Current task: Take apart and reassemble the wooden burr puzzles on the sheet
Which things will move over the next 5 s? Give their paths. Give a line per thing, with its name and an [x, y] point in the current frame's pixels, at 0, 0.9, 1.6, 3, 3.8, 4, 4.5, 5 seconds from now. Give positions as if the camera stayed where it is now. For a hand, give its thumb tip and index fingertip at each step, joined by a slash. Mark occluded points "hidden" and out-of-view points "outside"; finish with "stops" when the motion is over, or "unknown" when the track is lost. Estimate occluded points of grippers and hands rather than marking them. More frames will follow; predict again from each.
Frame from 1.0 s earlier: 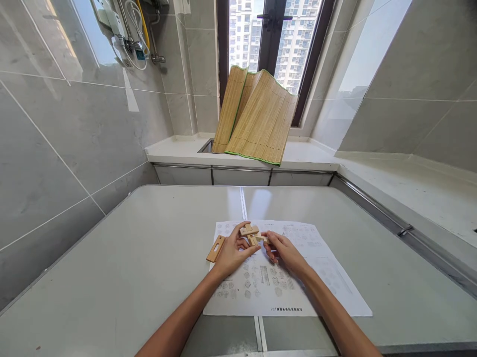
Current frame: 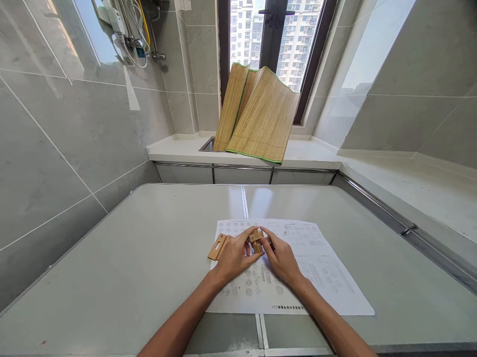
light wooden burr puzzle: [256, 240] [255, 237] hidden [298, 223] stops
brown wooden plank with closed slot: [217, 247] [217, 247] [217, 247] [219, 249] [233, 254] [233, 254] [232, 253] [238, 236]
brown notched wooden plank: [224, 246] [224, 246] [224, 246] [225, 251] [239, 259] stops
brown notched wooden plank: hidden hidden hidden [233, 254] [251, 259] [252, 259] [264, 234] [262, 241]
left hand: [263, 252]/[260, 229] [266, 250]/[259, 226] [263, 248]/[257, 225] [234, 224]/[237, 229] [239, 223]/[244, 230] [238, 233]/[239, 236] [233, 271]/[236, 239] [243, 250]/[237, 224]

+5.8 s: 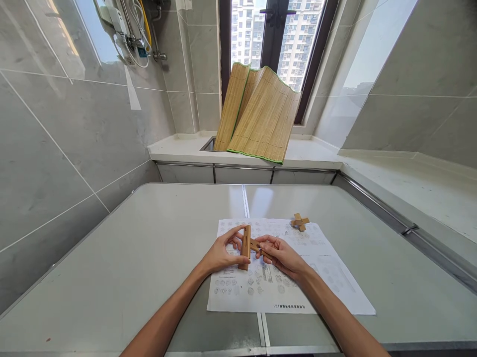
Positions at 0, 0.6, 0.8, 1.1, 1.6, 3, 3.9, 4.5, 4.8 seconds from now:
brown wooden plank with closed slot: [246, 243] [245, 243] [251, 248] [251, 249] [254, 245] [258, 227] [252, 233] [251, 237] [249, 239]
brown notched wooden plank: [243, 265] [243, 265] [243, 265] [243, 265] [243, 265] [246, 245] [252, 243] [249, 246] [247, 244]
brown notched wooden plank: [257, 247] [252, 242] [244, 247] [244, 246] [245, 242] [258, 236] [258, 242] stops
left hand: [251, 266]/[249, 228] [248, 258]/[245, 226] [252, 271]/[251, 233] [252, 272]/[251, 233] [253, 275]/[249, 228] [246, 238]/[247, 252] [245, 240]/[249, 250] [246, 242]/[249, 252] [245, 238]/[246, 249]
right hand: [261, 245]/[255, 244] [262, 243]/[259, 251] [258, 249]/[255, 255] [258, 249]/[253, 255] [260, 245]/[256, 250] [265, 237]/[260, 238] [259, 248]/[257, 253] [256, 253]/[253, 261] [255, 255]/[253, 260]

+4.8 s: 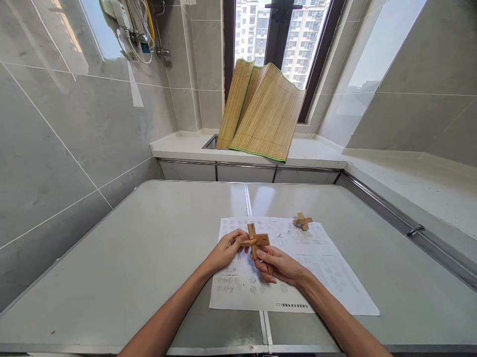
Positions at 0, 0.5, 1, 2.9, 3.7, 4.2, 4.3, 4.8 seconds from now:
light wooden burr puzzle: [303, 221] [303, 221] [303, 221] hidden [247, 233] [252, 240] stops
brown wooden plank with closed slot: [253, 237] [257, 234] [278, 224] [291, 218] stops
brown notched wooden plank: [251, 242] [257, 234] [278, 224] [291, 218] stops
brown notched wooden plank: [260, 240] [259, 233] [278, 224] [291, 218] stops
left hand: [247, 236]/[249, 247] [247, 234]/[253, 236] [238, 229]/[240, 231] [240, 230]/[241, 234] [250, 240]/[251, 227] [256, 255]/[254, 231] stops
right hand: [258, 253]/[256, 258] [264, 240]/[265, 253] [280, 226]/[282, 232] unknown

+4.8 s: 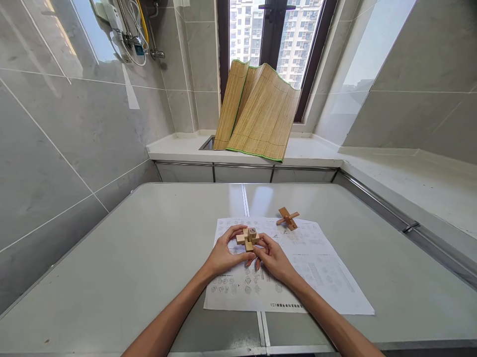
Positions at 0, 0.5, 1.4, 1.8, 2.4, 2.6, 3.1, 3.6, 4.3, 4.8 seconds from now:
light wooden burr puzzle: [248, 239] [249, 239] [246, 238] [231, 230] [223, 236] [224, 234] [228, 226] [226, 217] [228, 214] [228, 214]
brown wooden plank with closed slot: [287, 218] [287, 218] [287, 218] [287, 218] [287, 218] [287, 218] [285, 215] [285, 215] [252, 238] [253, 239]
brown notched wooden plank: [287, 218] [287, 218] [287, 218] [287, 218] [287, 218] [287, 218] [285, 215] [285, 215] [252, 243] [252, 245]
brown notched wooden plank: [287, 218] [287, 218] [287, 218] [287, 218] [287, 218] [287, 218] [285, 215] [285, 215] [252, 240] [252, 240]
left hand: [254, 257]/[248, 230] [247, 254]/[245, 232] [240, 239]/[244, 239] [223, 235]/[220, 237] [224, 249]/[216, 245] [226, 250]/[217, 235] [234, 237]/[226, 221] [233, 230]/[227, 213] [262, 259]/[250, 226] [263, 260]/[252, 227]
right hand: [252, 246]/[249, 242] [256, 240]/[254, 239] [254, 248]/[249, 248] [239, 241]/[237, 238] [237, 239]/[238, 241] [239, 236]/[239, 239] [288, 219]/[287, 216] [290, 218]/[289, 219] [261, 241]/[260, 244] [261, 241]/[259, 244]

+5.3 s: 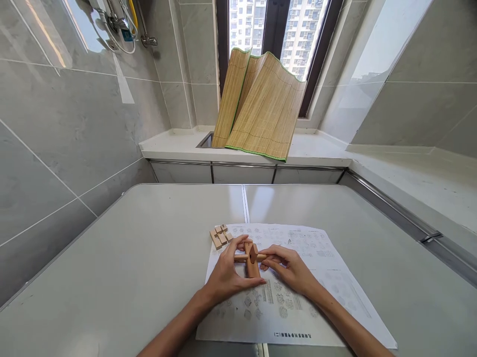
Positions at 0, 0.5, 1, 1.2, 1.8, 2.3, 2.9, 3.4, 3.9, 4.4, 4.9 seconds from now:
brown wooden plank with closed slot: [253, 254] [253, 259] [254, 260] [254, 260] [253, 260] [253, 261] [253, 268] [265, 278] [264, 278] [265, 272] [265, 270]
brown notched wooden plank: [251, 263] [254, 263] [211, 234] [206, 238] [215, 244] [215, 241] [210, 247] stops
brown notched wooden plank: [250, 258] [246, 263] [247, 261] [247, 261] [246, 260] [246, 261] [249, 266] [250, 270] [249, 270] [248, 267] [250, 264]
left hand: [265, 286]/[250, 239] [267, 288]/[252, 238] [222, 243]/[207, 221] [216, 245]/[202, 225] [225, 254]/[214, 232] [224, 247]/[219, 230] [243, 265]/[246, 265] [246, 269]/[248, 272] [244, 269]/[246, 271] [243, 266]/[246, 269] [243, 264]/[241, 272]
right hand: [264, 261]/[258, 259] [263, 264]/[259, 263] [263, 263]/[260, 261] [263, 263]/[260, 261] [261, 264]/[259, 262] [261, 265]/[259, 262] [264, 282]/[253, 258] [268, 284]/[263, 267] [268, 280]/[263, 271] [267, 268]/[263, 265] [267, 264]/[260, 262]

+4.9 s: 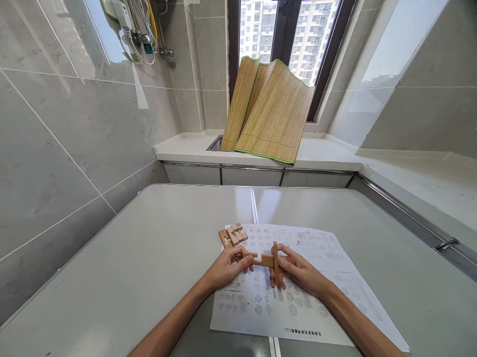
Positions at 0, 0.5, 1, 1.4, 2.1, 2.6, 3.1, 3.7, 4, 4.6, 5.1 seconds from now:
brown wooden plank with closed slot: [276, 265] [277, 266] [278, 268] [277, 269] [281, 252] [258, 240] [232, 257] [230, 277] [231, 273] [233, 268] [234, 263]
brown notched wooden plank: [225, 239] [225, 239] [225, 239] [225, 239] [225, 239] [225, 239] [218, 267] [220, 252] stops
brown notched wooden plank: [261, 260] [261, 262] [261, 261] [261, 262] [241, 236] [227, 242] stops
left hand: [255, 259]/[253, 266] [255, 258]/[251, 270] [256, 261]/[253, 271] [258, 261]/[254, 271] [231, 234]/[231, 248] [216, 231]/[216, 243] [219, 245]/[216, 255] [215, 239]/[213, 248] [216, 238]/[212, 246] [216, 238]/[211, 248] [212, 233]/[209, 237]
right hand: [278, 259]/[271, 258] [278, 258]/[271, 259] [280, 267]/[271, 261] [279, 268]/[272, 261] [281, 247]/[276, 239] [258, 237]/[259, 233] [237, 262]/[237, 255] [235, 273]/[230, 274] [236, 270]/[231, 267] [241, 268]/[237, 260] [253, 260]/[249, 253]

